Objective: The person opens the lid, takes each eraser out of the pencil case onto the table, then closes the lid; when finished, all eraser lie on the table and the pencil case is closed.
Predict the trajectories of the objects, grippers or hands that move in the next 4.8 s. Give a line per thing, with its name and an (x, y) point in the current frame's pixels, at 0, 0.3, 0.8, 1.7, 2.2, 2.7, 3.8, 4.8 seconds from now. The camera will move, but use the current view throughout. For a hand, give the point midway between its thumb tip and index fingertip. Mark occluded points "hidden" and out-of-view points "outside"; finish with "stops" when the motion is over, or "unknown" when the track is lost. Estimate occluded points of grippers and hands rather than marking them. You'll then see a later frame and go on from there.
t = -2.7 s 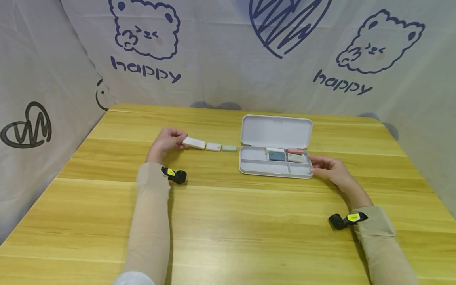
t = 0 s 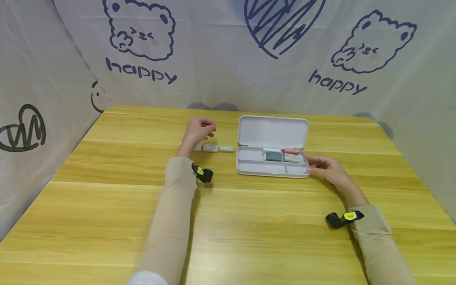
left hand: (215, 127) (228, 127) (249, 137) (262, 153) (263, 155) (264, 156) (262, 154) (265, 156)

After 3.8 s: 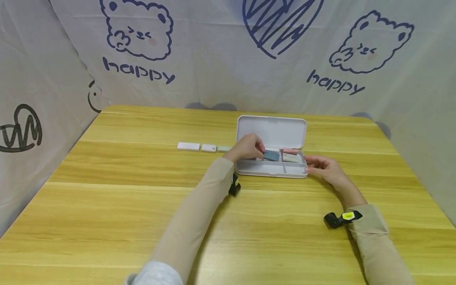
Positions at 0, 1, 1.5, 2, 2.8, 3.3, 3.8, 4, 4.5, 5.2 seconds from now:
blue eraser: (271, 155) (273, 156) (273, 156) (272, 157) (268, 152) (250, 147) (235, 145) (231, 147) (226, 151) (226, 156)
left hand: (260, 155) (264, 156) (263, 157) (263, 154) (261, 147) (244, 142) (229, 140) (225, 141) (221, 146) (220, 151)

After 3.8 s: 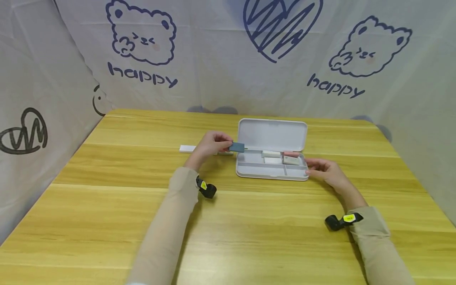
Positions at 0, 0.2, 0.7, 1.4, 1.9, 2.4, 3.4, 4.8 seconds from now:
blue eraser: (237, 147) (232, 148) (227, 153) (227, 158) stops
left hand: (230, 142) (227, 143) (222, 149) (222, 153) (220, 156) (220, 151) (245, 146) (261, 152)

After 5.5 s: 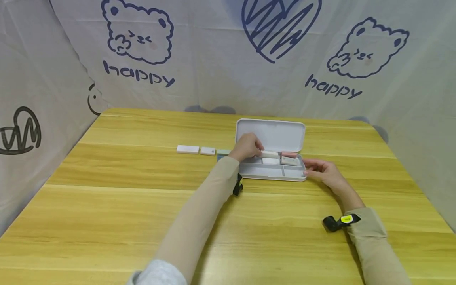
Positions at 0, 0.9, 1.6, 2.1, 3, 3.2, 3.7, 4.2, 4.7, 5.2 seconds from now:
cream-white eraser: (270, 154) (267, 152) (259, 150) (245, 146) (216, 148) (213, 151) (207, 155) stops
left hand: (259, 153) (259, 146) (253, 144) (238, 141) (210, 143) (207, 146) (202, 149) (202, 152) (199, 152) (198, 149)

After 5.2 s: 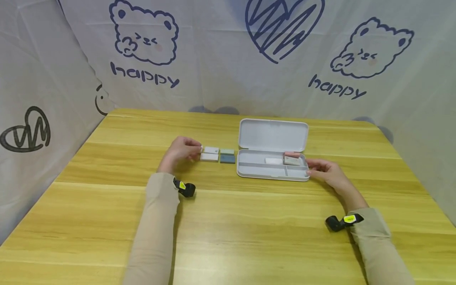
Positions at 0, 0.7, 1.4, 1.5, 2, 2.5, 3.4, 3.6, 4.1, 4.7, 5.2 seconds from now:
left hand: (201, 148) (217, 140) (250, 143) (254, 145) (263, 153) (266, 158) (269, 158) (270, 157) (271, 160) (269, 158) (267, 153)

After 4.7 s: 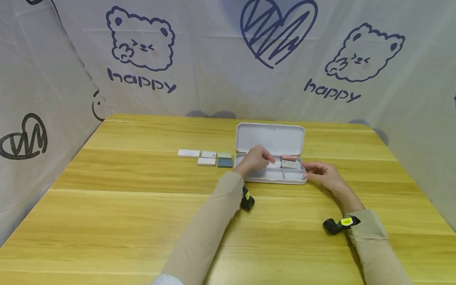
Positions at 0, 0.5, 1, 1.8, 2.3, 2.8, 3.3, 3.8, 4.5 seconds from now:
white rounded eraser: (274, 165) (269, 161) (261, 158) (237, 152) (220, 151) (207, 150) (193, 152) (187, 156) (187, 159)
left hand: (266, 161) (264, 157) (256, 154) (232, 149) (216, 147) (203, 146) (190, 147) (184, 152) (182, 153)

